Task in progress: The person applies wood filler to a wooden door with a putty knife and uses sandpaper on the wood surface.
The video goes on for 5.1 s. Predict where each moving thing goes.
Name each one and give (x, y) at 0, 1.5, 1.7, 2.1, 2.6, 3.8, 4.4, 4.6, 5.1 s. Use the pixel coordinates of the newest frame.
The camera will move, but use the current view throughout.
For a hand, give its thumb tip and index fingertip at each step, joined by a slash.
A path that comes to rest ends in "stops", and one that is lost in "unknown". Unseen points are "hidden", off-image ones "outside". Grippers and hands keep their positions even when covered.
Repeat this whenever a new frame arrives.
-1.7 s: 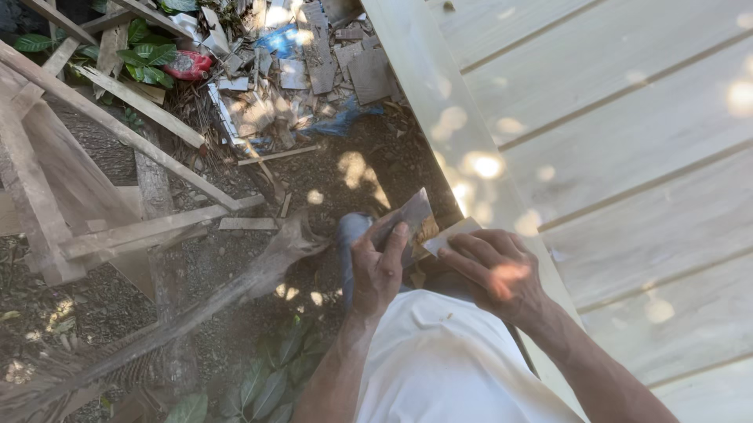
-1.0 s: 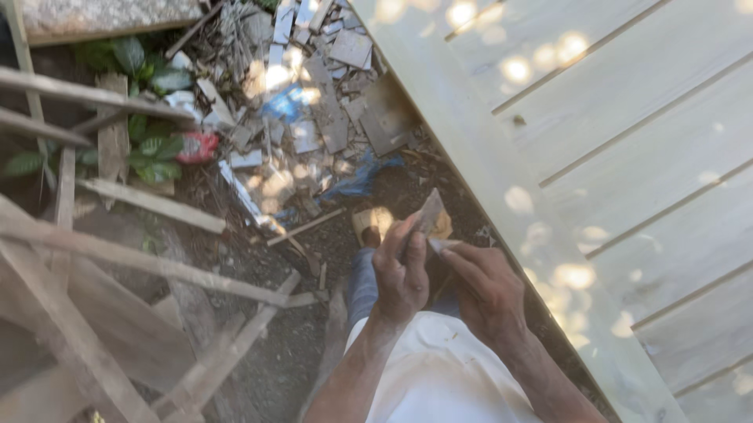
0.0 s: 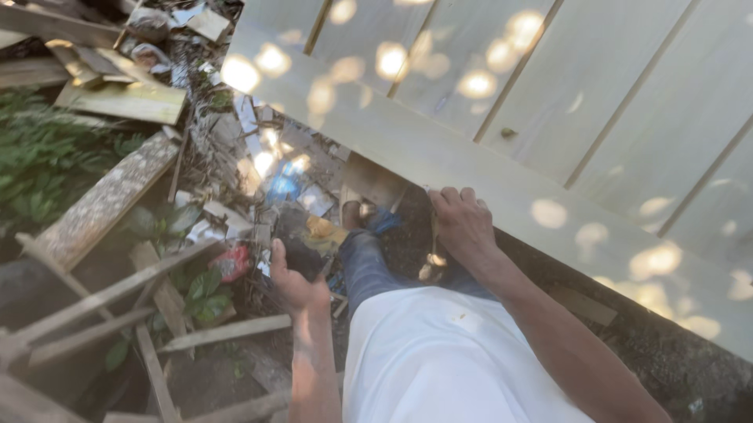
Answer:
dark metal scraper with a lump of wood filler: (308, 241) (278, 94) (262, 113) (237, 171) (239, 175) (261, 190) (339, 160) (388, 154) (405, 136)
thin metal putty scraper blade: (433, 194) (454, 181) (420, 167) (361, 145) (360, 142) (300, 144) (415, 178) (481, 154) (466, 146)
left hand: (276, 243)/(289, 226) (250, 84)/(270, 77) (232, 102)/(253, 99) (204, 157)/(226, 153) (208, 161)/(229, 158) (240, 172)/(256, 167) (307, 151)/(331, 152) (361, 136)/(377, 140) (380, 122)/(394, 122)
right hand: (444, 211)/(432, 189) (454, 190)/(458, 176) (421, 177)/(425, 164) (360, 167)/(359, 143) (357, 159)/(348, 135) (305, 162)/(303, 139) (429, 209)/(400, 186) (492, 198)/(466, 171) (480, 193)/(452, 168)

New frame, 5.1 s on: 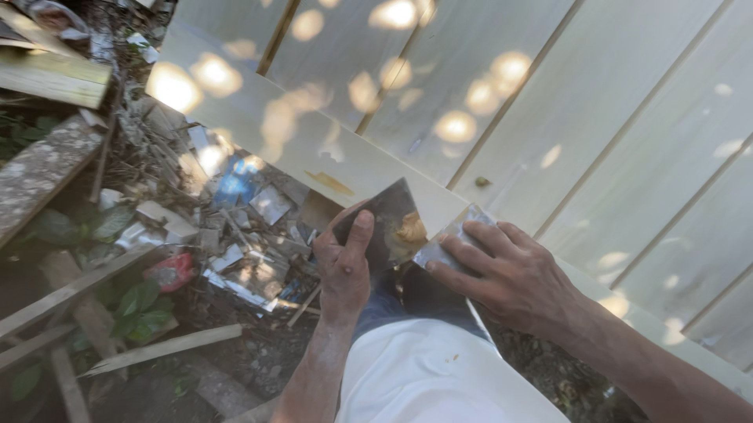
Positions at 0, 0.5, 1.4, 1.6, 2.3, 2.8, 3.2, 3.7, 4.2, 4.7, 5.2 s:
dark metal scraper with a lump of wood filler: (388, 226) (338, 236) (369, 284) (363, 282) (360, 284) (352, 297) (355, 293) stops
thin metal putty scraper blade: (454, 239) (444, 125) (443, 125) (419, 129) (438, 119) (420, 113) (431, 117) (435, 129) (427, 131) (417, 136) (423, 135)
left hand: (361, 212)/(375, 201) (313, 234)/(314, 223) (340, 294)/(349, 283) (335, 292)/(342, 280) (343, 293)/(351, 281) (323, 305)/(342, 289) (326, 303)/(344, 290) (329, 310)/(349, 295) (330, 307)/(348, 293) (328, 306)/(343, 292) (333, 305)/(354, 290)
right hand: (464, 291)/(437, 267) (467, 169)/(419, 138) (462, 151)/(424, 153) (440, 144)/(415, 144) (451, 136)/(420, 146) (453, 118)/(412, 138) (445, 131)/(422, 145) (448, 138)/(427, 149) (441, 133)/(422, 132) (440, 140)/(418, 140) (443, 141)/(416, 143)

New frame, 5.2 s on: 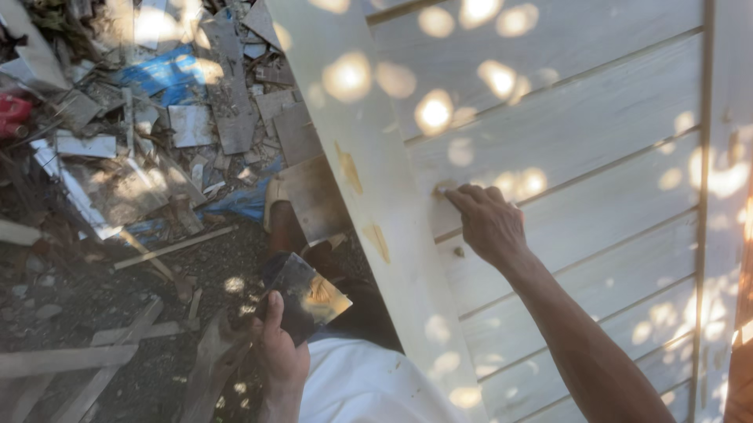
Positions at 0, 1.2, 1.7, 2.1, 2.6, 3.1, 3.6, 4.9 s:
dark metal scraper with a lump of wood filler: (307, 298) (298, 298) (294, 303) (298, 309) (305, 308) (373, 289) (450, 311) (397, 329)
thin metal putty scraper blade: (453, 190) (452, 192) (450, 197) (456, 191) (469, 182) (469, 247) (485, 370) (497, 237)
left hand: (274, 297)/(297, 290) (261, 293)/(285, 288) (258, 297)/(284, 290) (259, 306)/(282, 296) (269, 302)/(293, 290) (346, 284)/(360, 269) (436, 308)/(434, 278) (388, 308)/(398, 282)
right hand: (465, 207)/(443, 192) (458, 197)/(450, 187) (466, 200)/(448, 185) (471, 206)/(448, 187) (481, 191)/(458, 180) (472, 257)/(464, 233) (490, 377)/(488, 354) (520, 251)/(495, 241)

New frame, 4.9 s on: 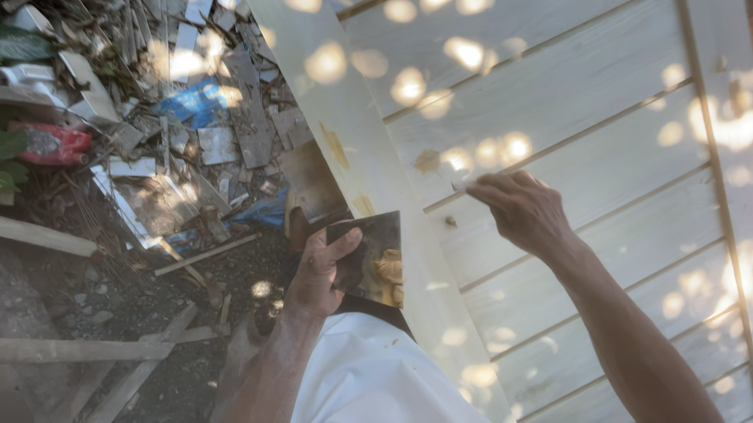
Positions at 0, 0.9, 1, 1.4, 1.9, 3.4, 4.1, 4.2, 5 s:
dark metal scraper with a lump of wood filler: (368, 258) (336, 256) (336, 258) (328, 265) (333, 260) (374, 282) (400, 308) (397, 313) (423, 322)
thin metal putty scraper blade: (469, 184) (446, 153) (434, 152) (439, 186) (440, 166) (449, 346) (449, 385) (449, 391) (481, 378)
left hand: (355, 235)/(370, 221) (319, 241)/(328, 234) (318, 241)/(326, 235) (310, 245)/(321, 237) (311, 247)/(319, 243) (368, 261)/(376, 248) (400, 289)/(406, 285) (398, 288)/(405, 285) (422, 303)/(426, 295)
right hand: (492, 196)/(468, 188) (455, 161)/(437, 152) (448, 161)/(431, 158) (456, 190)/(436, 186) (442, 188)/(426, 164) (458, 347)/(453, 329) (461, 397)/(460, 379) (461, 399)/(461, 382) (492, 385)/(493, 368)

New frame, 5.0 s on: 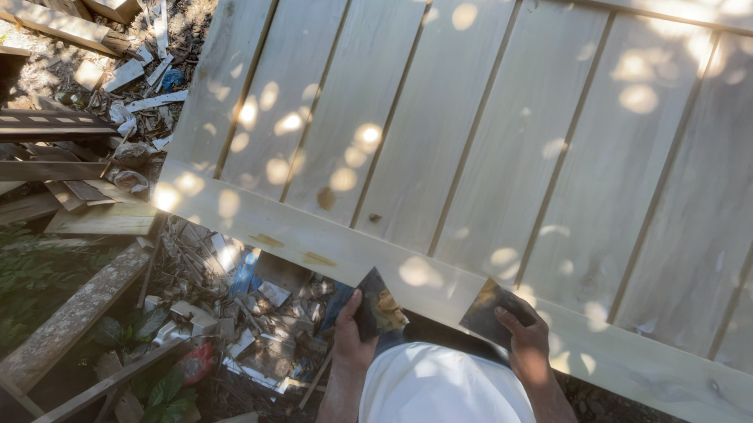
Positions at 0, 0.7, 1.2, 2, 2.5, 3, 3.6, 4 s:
dark metal scraper with a lump of wood filler: (378, 307) (460, 234) (422, 158) (432, 167) (429, 164) (431, 168) (442, 179) (441, 177)
thin metal putty scraper blade: (492, 313) (535, 231) (474, 145) (416, 84) (426, 85) (433, 96) (426, 60) (430, 63)
left hand: (357, 295)/(370, 286) (437, 222)/(451, 220) (405, 153)/(417, 153) (420, 162)/(431, 169) (419, 162)/(429, 166) (422, 167)/(432, 172) (430, 177)/(438, 183) (430, 175)/(438, 181)
right hand: (500, 312)/(502, 296) (549, 247)/(530, 236) (491, 165)/(464, 160) (429, 90)/(410, 94) (441, 98)/(419, 102) (449, 107)/(426, 115) (433, 70)/(420, 74) (440, 67)/(425, 71)

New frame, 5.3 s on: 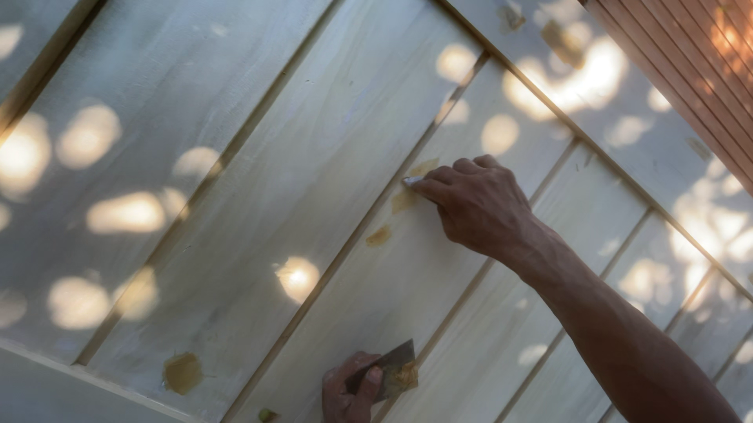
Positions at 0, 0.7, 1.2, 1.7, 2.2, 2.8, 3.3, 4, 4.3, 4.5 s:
dark metal scraper with a lump of wood filler: (389, 372) (402, 371) (391, 382) (400, 393) outside outside outside outside outside outside
thin metal putty scraper blade: (421, 180) (417, 265) (495, 367) outside outside outside outside outside outside outside
left hand: (374, 378)/(379, 372) (387, 370)/(391, 362) (380, 378)/(388, 361) (387, 383)/(391, 361) outside/(395, 420) outside outside outside outside outside
right hand: (442, 202)/(417, 193) (444, 274)/(413, 258) (487, 367)/(483, 347) unknown

